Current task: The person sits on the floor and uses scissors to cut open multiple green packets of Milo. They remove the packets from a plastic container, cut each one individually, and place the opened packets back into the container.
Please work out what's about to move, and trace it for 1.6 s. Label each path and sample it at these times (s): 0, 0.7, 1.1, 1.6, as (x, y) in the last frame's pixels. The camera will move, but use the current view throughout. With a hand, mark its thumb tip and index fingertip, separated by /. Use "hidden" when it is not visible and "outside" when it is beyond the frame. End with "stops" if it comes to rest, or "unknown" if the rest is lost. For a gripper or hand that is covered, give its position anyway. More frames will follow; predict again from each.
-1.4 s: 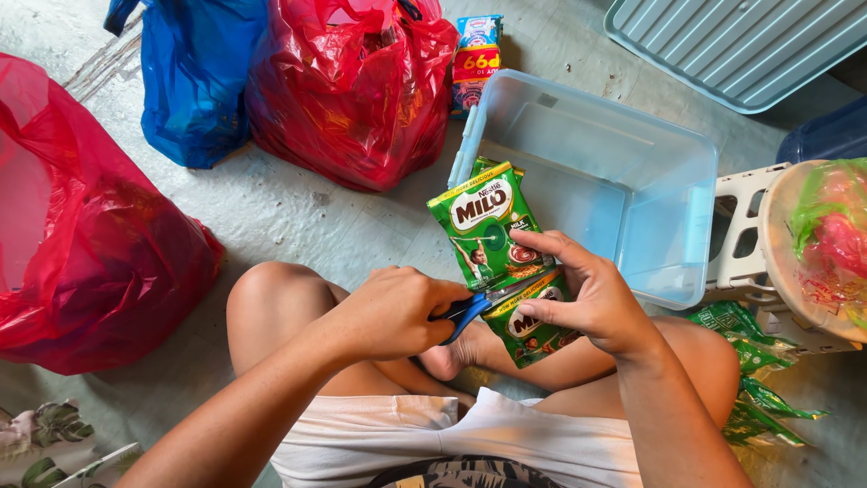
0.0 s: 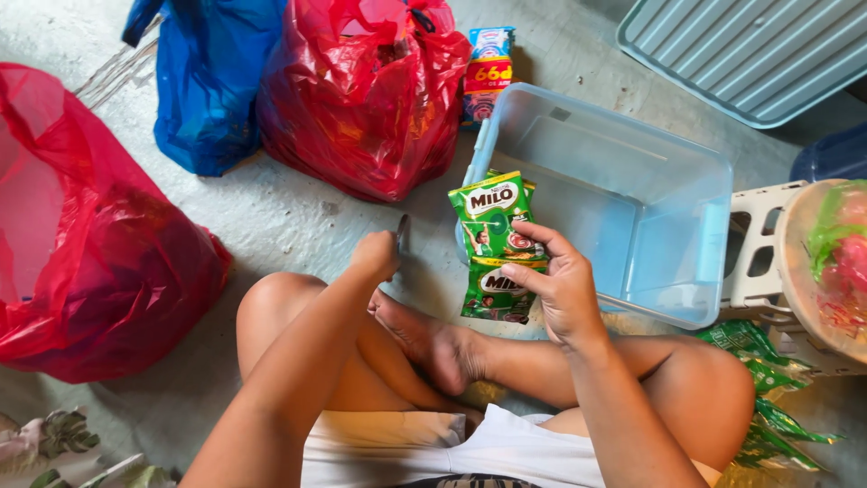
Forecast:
blue-handled scissors: (401, 237) (401, 258) (401, 258) hidden
green Milo packet: (494, 217) (518, 200) (551, 131) (544, 140)
green Milo packet: (499, 290) (522, 275) (577, 223) (555, 181)
left hand: (388, 263)/(391, 258) (446, 163)/(461, 162) (532, 146)/(528, 112) (524, 133)/(535, 125)
right hand: (506, 269)/(515, 225) (530, 258)/(539, 215) (586, 206)/(604, 167) (563, 182)/(565, 177)

